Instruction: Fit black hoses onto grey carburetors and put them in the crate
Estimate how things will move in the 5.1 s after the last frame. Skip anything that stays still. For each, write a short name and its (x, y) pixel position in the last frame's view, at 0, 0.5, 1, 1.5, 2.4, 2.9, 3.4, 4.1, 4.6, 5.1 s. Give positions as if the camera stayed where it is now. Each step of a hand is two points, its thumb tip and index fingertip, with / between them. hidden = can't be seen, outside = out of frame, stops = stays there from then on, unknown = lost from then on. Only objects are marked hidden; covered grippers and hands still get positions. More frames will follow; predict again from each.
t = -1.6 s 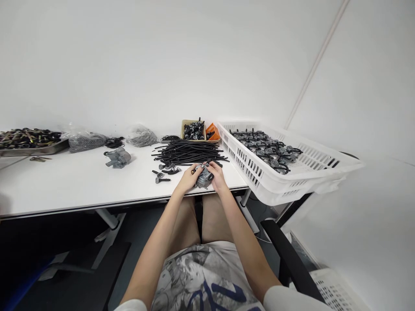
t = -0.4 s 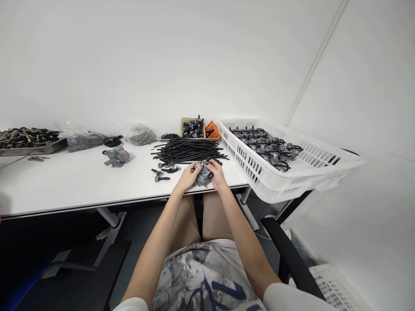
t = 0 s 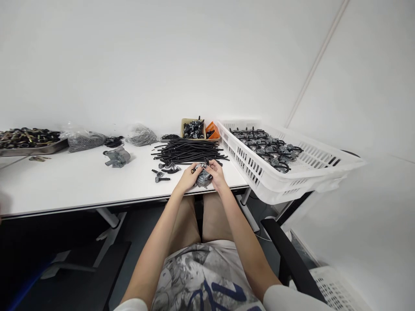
grey carburetor: (204, 177) (204, 177) (204, 176) (199, 177) (185, 168) (185, 165) (182, 166) (184, 166) (188, 167) (189, 167)
black rubber hose: hidden hidden hidden hidden hidden hidden (212, 155) (216, 150) (224, 160) (227, 157)
left hand: (202, 166)/(204, 166) (203, 166)/(205, 167) (202, 165)/(205, 166) (196, 160)/(202, 168) (176, 158)/(185, 158) (171, 159)/(184, 159) (173, 158)/(185, 158) (175, 159)/(184, 159) (179, 157)/(184, 158) (180, 158)/(184, 158)
right hand: (204, 166)/(207, 165) (204, 166)/(205, 164) (205, 164)/(205, 162) (201, 163)/(200, 161) (202, 146)/(200, 145) (206, 163)/(203, 164) (218, 157)/(215, 152) (206, 158)/(209, 166) (207, 165)/(207, 166) (201, 170)/(202, 171)

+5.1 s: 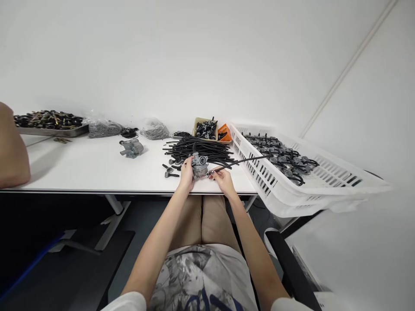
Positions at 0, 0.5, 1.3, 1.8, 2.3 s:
black rubber hose: (239, 162) (235, 195) (235, 193) (216, 150) (218, 151)
right hand: (212, 171)/(212, 172) (207, 173)/(210, 175) (205, 171)/(206, 175) (206, 171)/(214, 164) (205, 173)/(216, 157)

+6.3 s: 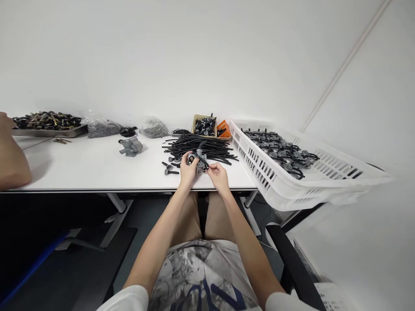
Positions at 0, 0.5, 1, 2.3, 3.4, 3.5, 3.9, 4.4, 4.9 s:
grey carburetor: hidden (199, 163) (205, 165) (302, 155) hidden hidden (301, 162) (301, 162) hidden
black rubber hose: (206, 162) (205, 163) (208, 152) (295, 149) hidden hidden (300, 159) hidden hidden
right hand: (206, 169)/(209, 169) (207, 169)/(208, 170) (206, 166)/(209, 157) (287, 172)/(311, 141) unknown

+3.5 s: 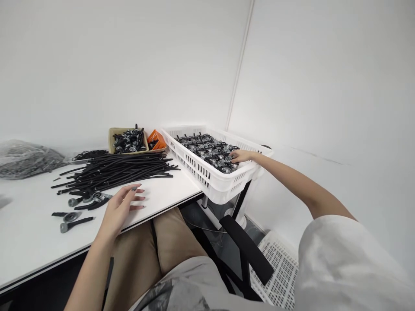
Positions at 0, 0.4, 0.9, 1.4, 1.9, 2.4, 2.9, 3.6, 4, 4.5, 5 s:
grey carburetor: outside outside outside outside outside (6, 216) (150, 195) (147, 194) stops
small black and grey lever fitting: hidden hidden (92, 206) (102, 200) (142, 193) (145, 189) (154, 181) (149, 185) stops
left hand: (139, 189)/(141, 186) (138, 189)/(141, 187) (140, 193)/(143, 196) (109, 210)/(111, 218) outside outside (152, 183)/(146, 192) (154, 197)/(143, 184) stops

